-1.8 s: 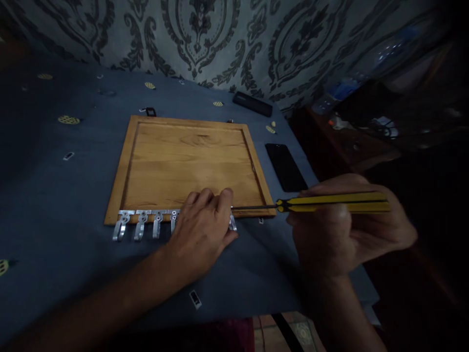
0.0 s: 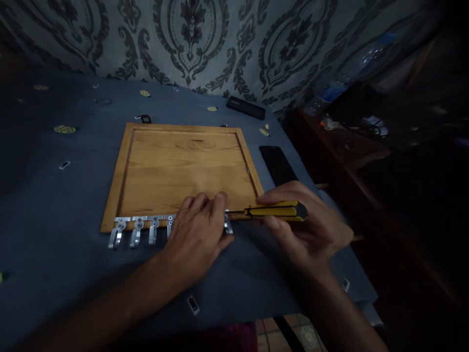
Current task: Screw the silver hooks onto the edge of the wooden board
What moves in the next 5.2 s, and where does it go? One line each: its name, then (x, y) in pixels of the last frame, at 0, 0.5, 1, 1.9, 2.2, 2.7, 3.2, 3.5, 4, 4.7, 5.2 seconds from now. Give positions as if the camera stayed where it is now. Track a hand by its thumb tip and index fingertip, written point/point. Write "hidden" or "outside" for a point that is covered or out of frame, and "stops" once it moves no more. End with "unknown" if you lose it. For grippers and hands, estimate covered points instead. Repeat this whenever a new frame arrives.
yellow and black screwdriver: (267, 211) (269, 202) (268, 207) (302, 201) (284, 201) (272, 203) (268, 224) (268, 212) stops
right hand: (256, 213)/(255, 201) (264, 199)/(264, 193) (257, 208)/(259, 201) (299, 195)/(292, 191) (279, 190)/(279, 198) (260, 197)/(267, 202) (250, 224)/(253, 219) (250, 213)/(257, 209) (253, 214)/(247, 210) (246, 210)/(255, 207) (253, 215)/(249, 207)

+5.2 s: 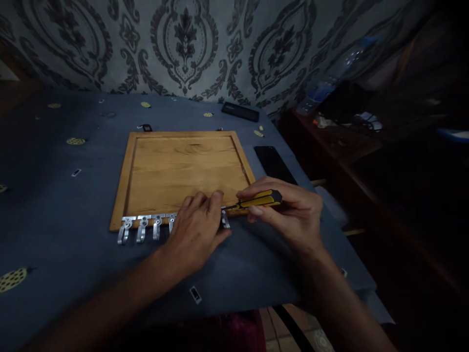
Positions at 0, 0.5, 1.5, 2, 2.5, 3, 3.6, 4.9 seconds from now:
yellow and black screwdriver: (253, 201) (254, 202) (257, 197) (255, 197) (254, 197) (263, 194) (257, 198) (256, 202)
right hand: (242, 205)/(239, 200) (234, 204)/(246, 202) (246, 193)/(250, 194) (242, 197)/(244, 195) (246, 199)/(242, 195) (267, 188)/(260, 184) (253, 197)/(249, 194) (247, 200)/(245, 198)

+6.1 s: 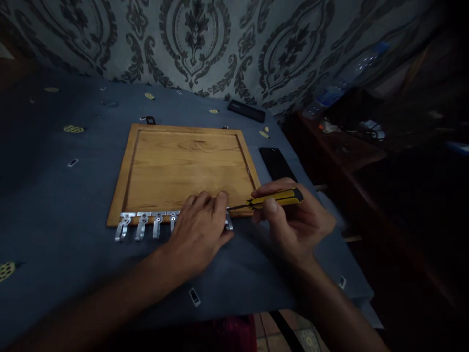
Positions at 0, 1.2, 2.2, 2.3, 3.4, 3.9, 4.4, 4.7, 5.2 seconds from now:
yellow and black screwdriver: (265, 200) (267, 203) (266, 196) (266, 196) (286, 191) (292, 188) (291, 190) (292, 193) (281, 197)
right hand: (260, 197)/(256, 195) (258, 202)/(259, 198) (257, 189)/(260, 198) (256, 189)/(260, 199) (279, 179)/(278, 189) (282, 178)/(284, 192) (281, 181)/(284, 196) (281, 184)/(284, 194) (272, 189)/(271, 197)

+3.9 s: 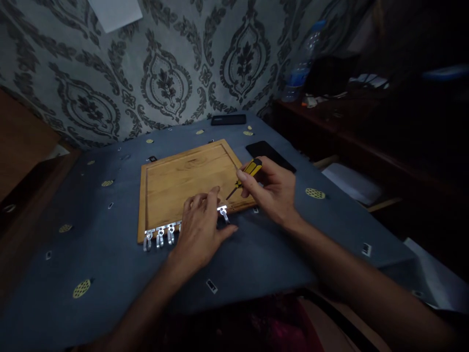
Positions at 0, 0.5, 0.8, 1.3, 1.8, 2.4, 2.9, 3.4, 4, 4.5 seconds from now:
yellow and black screwdriver: (245, 177) (244, 178) (243, 181) (239, 186) (234, 188) (223, 190) (214, 194) (215, 189) (214, 198) (214, 199)
left hand: (232, 225)/(224, 190) (228, 224)/(220, 191) (228, 224)/(218, 190) (227, 224)/(218, 190) (227, 223)/(218, 192) (229, 224)/(219, 196) (228, 223)/(219, 196) (227, 222)/(220, 203) (226, 221)/(219, 202) (227, 222)/(217, 194)
right hand: (231, 173)/(245, 182) (231, 175)/(246, 184) (229, 177)/(242, 183) (228, 182)/(235, 188) (223, 188)/(231, 191) (212, 194)/(226, 197) (200, 185)/(204, 188) (201, 161)/(215, 190) (198, 160)/(218, 192) (206, 153)/(224, 189)

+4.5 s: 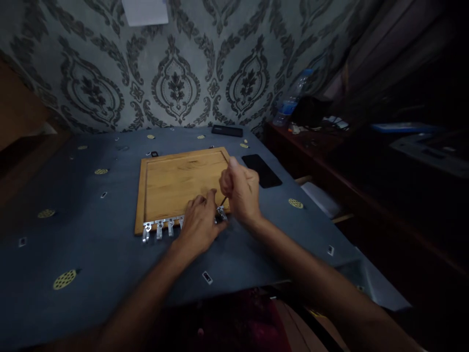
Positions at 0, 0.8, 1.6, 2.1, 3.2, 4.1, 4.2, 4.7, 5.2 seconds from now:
right hand: (230, 152)/(235, 186) (253, 155)/(250, 192) (216, 178)/(231, 199) (224, 156)/(237, 188) (234, 163)/(245, 194) (227, 167)/(239, 195) (225, 168)/(238, 196) (235, 157)/(242, 191) (235, 156)/(243, 190)

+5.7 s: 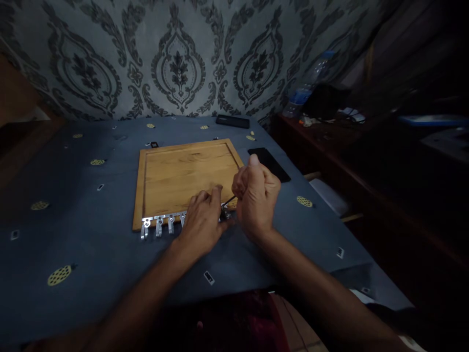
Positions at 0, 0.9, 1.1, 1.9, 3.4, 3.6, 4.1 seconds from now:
right hand: (249, 154)/(248, 190) (260, 157)/(263, 196) (260, 158)/(261, 197) (239, 166)/(251, 198) (238, 157)/(235, 159) (237, 159)/(234, 159) (250, 159)/(248, 160)

